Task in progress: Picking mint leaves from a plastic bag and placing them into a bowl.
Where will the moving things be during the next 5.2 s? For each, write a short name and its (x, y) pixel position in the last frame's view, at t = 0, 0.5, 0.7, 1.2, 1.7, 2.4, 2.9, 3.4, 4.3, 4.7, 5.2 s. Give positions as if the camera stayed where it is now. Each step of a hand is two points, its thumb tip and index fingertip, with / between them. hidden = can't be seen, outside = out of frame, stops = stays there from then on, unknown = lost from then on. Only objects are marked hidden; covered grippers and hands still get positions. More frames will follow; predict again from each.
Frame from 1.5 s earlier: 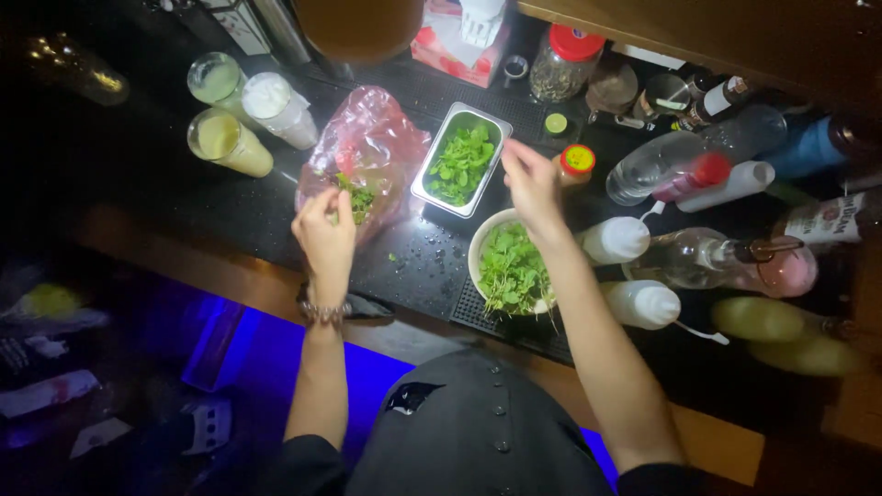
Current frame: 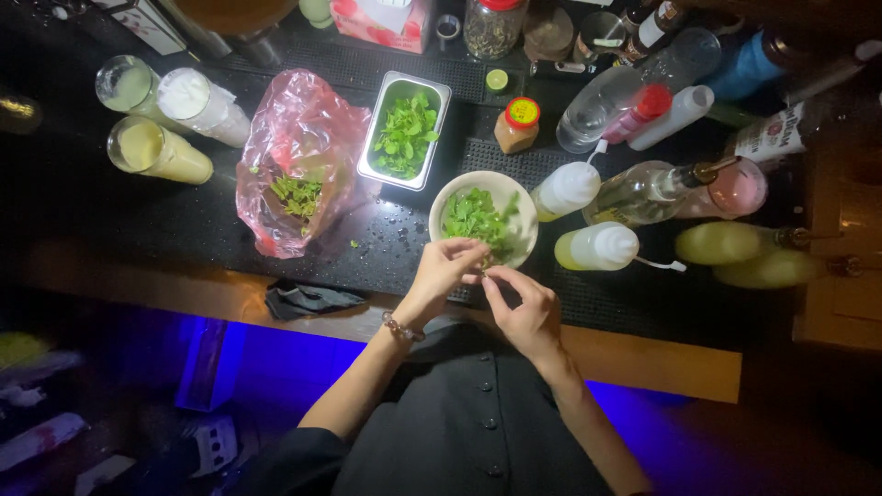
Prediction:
leafy mint sprig: hidden hidden hidden hidden hidden hidden hidden hidden (474, 256) (463, 256) (445, 252)
leafy mint sprig: (499, 237) (492, 248) (491, 248) (518, 221) hidden hidden hidden hidden hidden hidden hidden
left hand: (490, 247)/(481, 246) (483, 284)/(481, 275) (485, 264)/(480, 265) (463, 251)/(460, 250) (469, 251)/(469, 246) (466, 243)/(472, 246) (419, 224)/(423, 223) (317, 190)/(321, 196) (464, 246)/(472, 244) (451, 249)/(460, 251) (426, 252)/(432, 251)
right hand: (484, 281)/(486, 274) (483, 257)/(489, 274) (481, 269)/(486, 272) (508, 246)/(523, 237) (493, 251)/(492, 242) (484, 254)/(488, 247) (495, 252)/(495, 249) (503, 243)/(501, 233) (481, 248)/(477, 239) (470, 244)/(469, 246) (460, 211)/(456, 217)

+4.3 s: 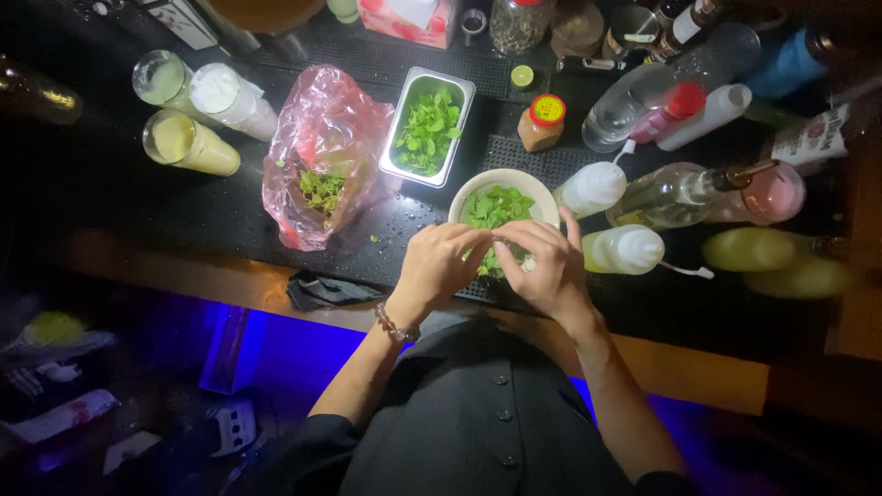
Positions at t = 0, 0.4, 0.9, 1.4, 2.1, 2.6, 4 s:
leafy mint sprig: (491, 252) (480, 252) (462, 248) (464, 151) hidden hidden hidden
left hand: (481, 242)/(490, 240) (468, 245)/(477, 247) (443, 247)/(449, 246) (306, 188)/(300, 195) (391, 170)/(391, 150) (434, 143)/(432, 110) (504, 242)/(481, 204)
right hand: (498, 245)/(495, 236) (487, 240)/(486, 242) (479, 207)/(475, 213) (456, 103)/(458, 100) (517, 248)/(516, 238) (542, 260)/(541, 252) (516, 273)/(516, 269)

